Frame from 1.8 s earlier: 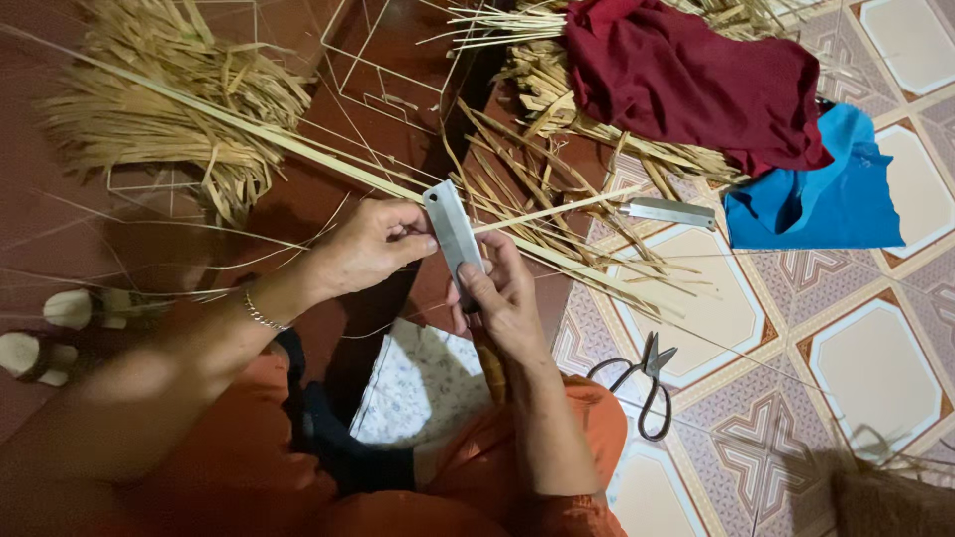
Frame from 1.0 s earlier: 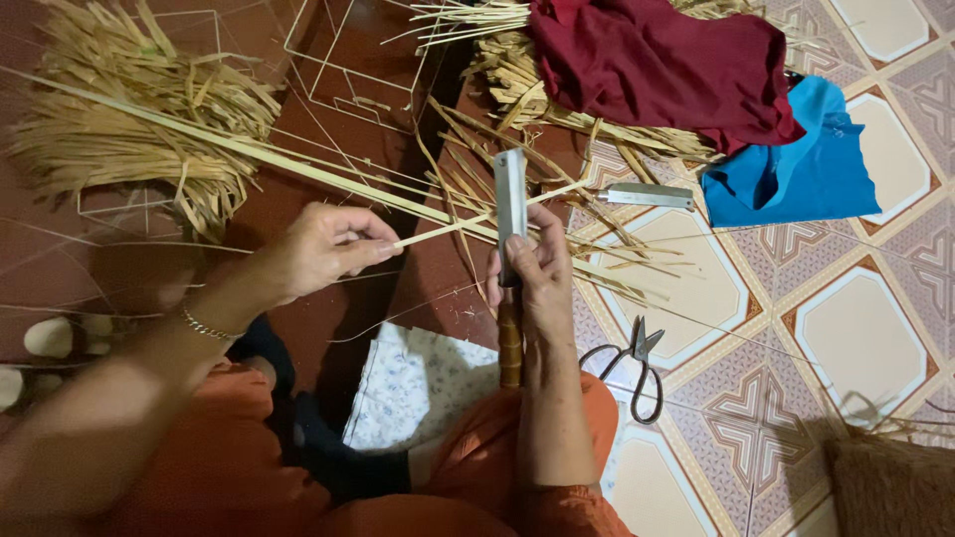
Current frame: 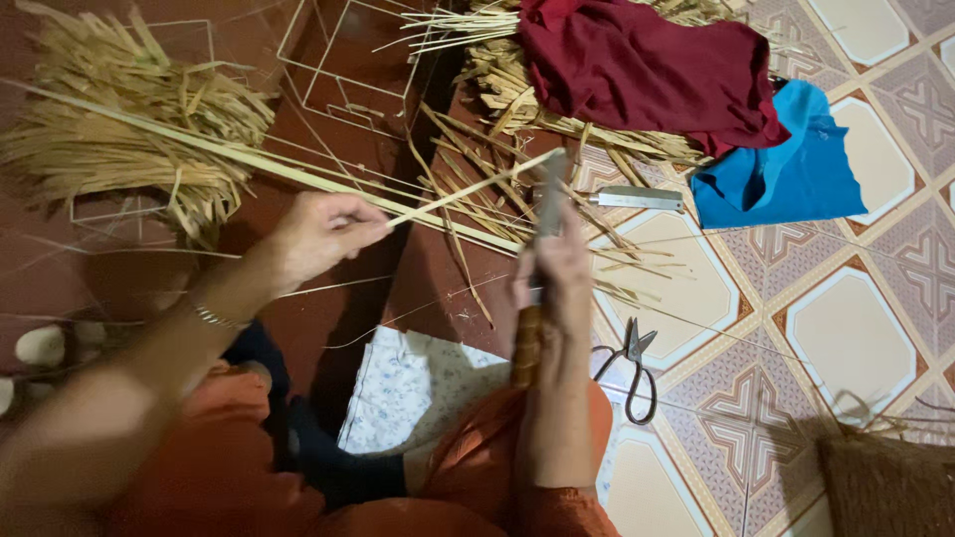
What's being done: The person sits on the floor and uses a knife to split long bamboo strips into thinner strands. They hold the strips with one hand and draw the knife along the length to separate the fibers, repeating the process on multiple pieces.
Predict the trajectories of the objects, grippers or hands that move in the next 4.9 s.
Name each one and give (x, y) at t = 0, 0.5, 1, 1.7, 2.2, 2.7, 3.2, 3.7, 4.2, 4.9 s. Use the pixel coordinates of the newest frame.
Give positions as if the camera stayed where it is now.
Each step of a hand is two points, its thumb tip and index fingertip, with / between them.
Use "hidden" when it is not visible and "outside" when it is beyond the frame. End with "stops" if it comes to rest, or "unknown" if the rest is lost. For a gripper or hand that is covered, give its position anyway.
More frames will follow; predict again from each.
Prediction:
wooden-handled knife: (542, 254) (618, 259) (451, 273) (482, 264) (534, 257) (564, 259) (605, 265) (663, 279) (516, 253) (464, 259)
long thin bamboo strip: (397, 221) (390, 235) (418, 230) (400, 244) (372, 240) (355, 229) (365, 229) (288, 150) (445, 217) (485, 203)
left hand: (385, 229)/(391, 225) (346, 244)/(345, 254) (403, 244)/(407, 246) (377, 252)/(383, 259) (319, 251)/(311, 267) (241, 241)/(248, 251) (226, 232)/(233, 239) (214, 195)/(222, 195) (403, 225)/(413, 226) (386, 232)/(384, 242)
right hand: (540, 244)/(548, 195) (635, 227)/(638, 205) (445, 254)/(443, 225) (484, 242)/(486, 230) (540, 232)/(544, 221) (575, 235)/(580, 217) (624, 243)/(631, 221) (691, 259)/(694, 237) (515, 234)/(520, 199) (459, 235)/(457, 214)

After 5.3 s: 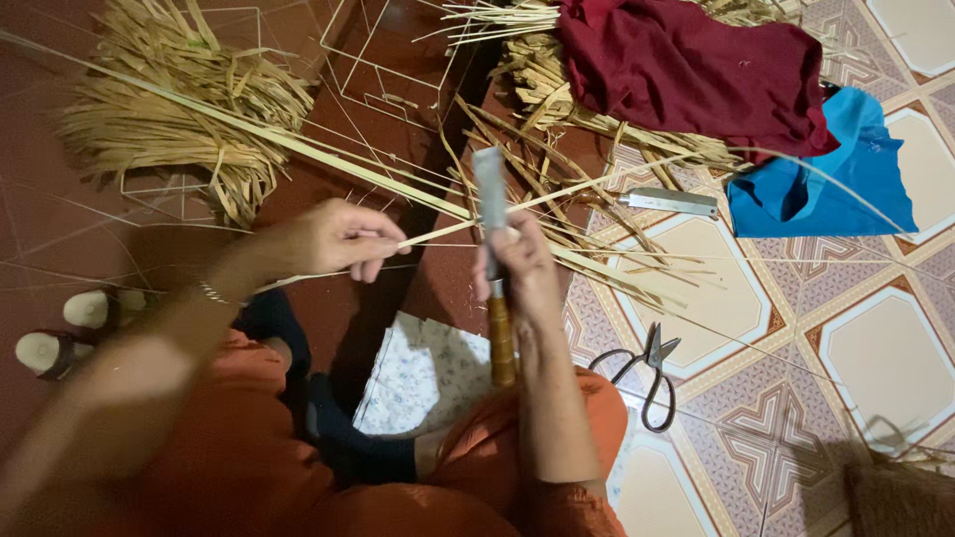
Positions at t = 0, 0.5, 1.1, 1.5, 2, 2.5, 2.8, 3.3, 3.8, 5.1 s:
wooden-handled knife: (495, 257) (429, 284) (491, 257) (543, 251) (466, 271) (534, 255) (556, 253) (456, 272) (500, 261) (450, 275)
long thin bamboo strip: (519, 207) (480, 223) (445, 230) (430, 214) (425, 236) (408, 222) (390, 209) (410, 237) (397, 228) (415, 238)
left hand: (397, 251)/(407, 253) (402, 253)/(407, 256) (369, 241)/(365, 250) (310, 223)/(310, 226) (387, 243)/(393, 247) (313, 227)/(314, 235) (253, 211)/(263, 206) (388, 246)/(389, 241) (358, 236)/(353, 238) (408, 246)/(412, 249)
right hand: (495, 231)/(497, 223) (429, 261)/(425, 248) (493, 233)/(492, 228) (550, 223)/(552, 218) (467, 246)/(469, 236) (543, 233)/(545, 225) (562, 227)/(568, 222) (456, 251)/(461, 240) (504, 237)/(509, 226) (450, 250)/(454, 237)

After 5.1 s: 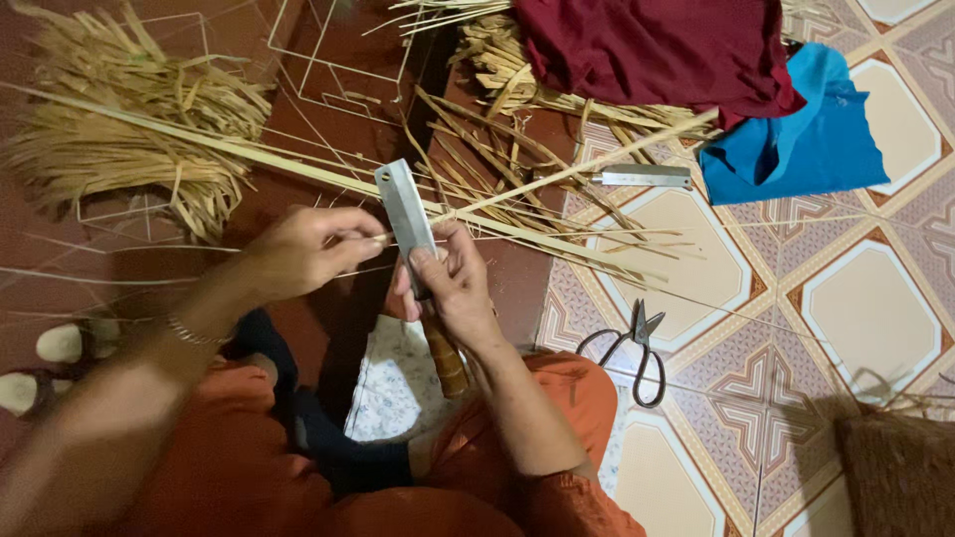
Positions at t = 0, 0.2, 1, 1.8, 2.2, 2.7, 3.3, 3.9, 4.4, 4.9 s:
wooden-handled knife: (421, 272) (456, 256) (496, 243) (445, 262) (453, 260) (520, 242) (537, 247) (529, 241) (552, 233) (481, 248)
long thin bamboo strip: (382, 237) (384, 230) (342, 234) (376, 230) (357, 242) (321, 241) (275, 197) (312, 209) (324, 221) (294, 255)
left hand: (375, 246)/(381, 249) (368, 243)/(369, 251) (312, 244)/(305, 262) (358, 245)/(366, 246) (345, 253)/(349, 253) (311, 248)/(306, 257) (285, 198)/(284, 190) (308, 211)/(311, 213) (319, 220)/(316, 225) (431, 233)/(434, 228)
right hand: (418, 246)/(422, 232) (453, 235)/(459, 220) (500, 220)/(509, 209) (441, 239)/(442, 225) (454, 238)/(456, 226) (526, 220)/(526, 200) (548, 180)/(527, 163) (526, 203)/(519, 201) (533, 215)/(524, 214) (456, 238)/(446, 243)

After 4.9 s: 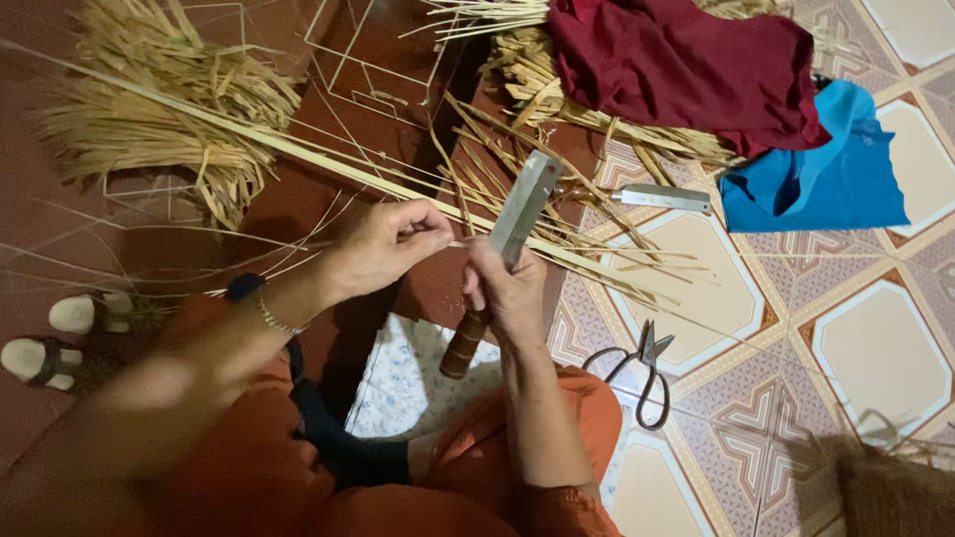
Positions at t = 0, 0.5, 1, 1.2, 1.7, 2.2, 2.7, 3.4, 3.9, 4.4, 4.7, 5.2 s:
wooden-handled knife: (503, 257) (498, 247) (482, 260) (478, 270) (480, 271) (488, 277) (486, 275) (480, 277) (479, 276) (471, 278) (471, 280) (473, 270)
long thin bamboo strip: (321, 248) (287, 233) (263, 221) (261, 221) (267, 235) (270, 246) (271, 245) (276, 262) (275, 260) (270, 249) (267, 243) (276, 257)
left hand: (456, 237)/(459, 233) (447, 227)/(445, 225) (441, 230)/(438, 227) (441, 235)/(432, 233) (442, 235)/(435, 232) (446, 241)/(442, 242) (450, 240)/(441, 239) (451, 247)/(438, 247) (451, 244)/(436, 245) (444, 249)/(424, 247) (434, 253)/(419, 254) (433, 245)/(424, 246)
right hand: (479, 245)/(469, 248) (513, 248)/(491, 234) (494, 271)/(463, 220) (510, 266)/(461, 237) (512, 271)/(459, 243) (520, 274)/(468, 263) (519, 276)/(467, 256) (509, 282)/(460, 254) (507, 279)/(464, 261) (498, 280)/(456, 253) (497, 275)/(455, 255) (504, 264)/(454, 237)

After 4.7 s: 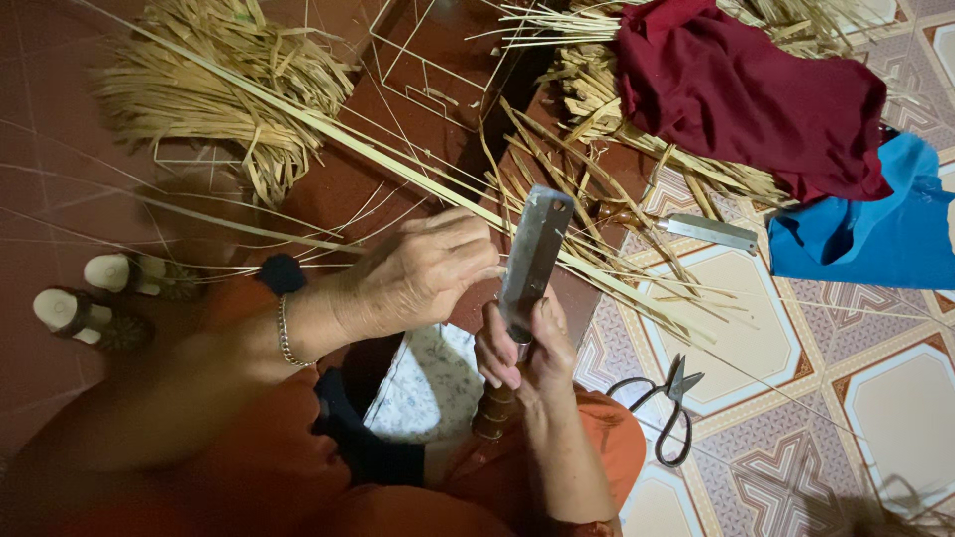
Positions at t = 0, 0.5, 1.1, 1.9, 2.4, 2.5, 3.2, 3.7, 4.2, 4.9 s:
wooden-handled knife: (522, 304) (527, 295) (517, 303) (525, 298) (519, 297) (519, 296) (514, 277) (499, 274) (501, 279) (541, 278)
long thin bamboo strip: (328, 245) (333, 257) (332, 224) (329, 259) (325, 254) (325, 255) (302, 240) (285, 235) (299, 267) (447, 250)
left hand: (490, 272)/(475, 272) (488, 264)/(478, 263) (491, 271)/(473, 272) (490, 270)/(479, 273) (489, 268)/(472, 269) (488, 268)/(468, 268) (507, 234)/(486, 235) (511, 239)/(459, 244) (487, 244)/(475, 254) (439, 211)/(460, 236)
right hand: (551, 303)/(508, 276) (561, 294)/(510, 258) (550, 295)/(504, 268) (560, 290)/(506, 267) (553, 282)/(497, 266) (552, 283)/(495, 265) (544, 253)/(498, 251) (527, 251)/(492, 249) (526, 255)/(497, 254) (578, 252)/(518, 251)

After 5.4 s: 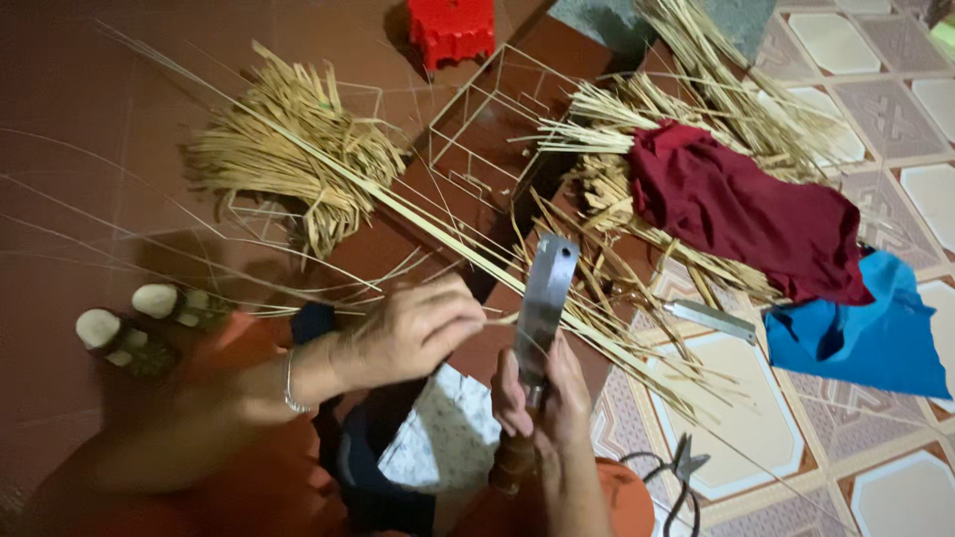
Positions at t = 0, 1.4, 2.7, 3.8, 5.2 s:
wooden-handled knife: (533, 355) (635, 468) (591, 321) (532, 343) (566, 309)
long thin bamboo strip: (358, 307) (308, 338) (491, 352) (481, 324) (434, 252)
left hand: (477, 327)/(472, 321) (448, 463)/(439, 453) (476, 354)/(480, 353) (469, 326)/(475, 321) (440, 258)/(442, 260)
right hand: (565, 341)/(524, 331) (638, 453)/(554, 454) (626, 278)/(580, 261) (562, 319)/(519, 321) (591, 262)/(546, 250)

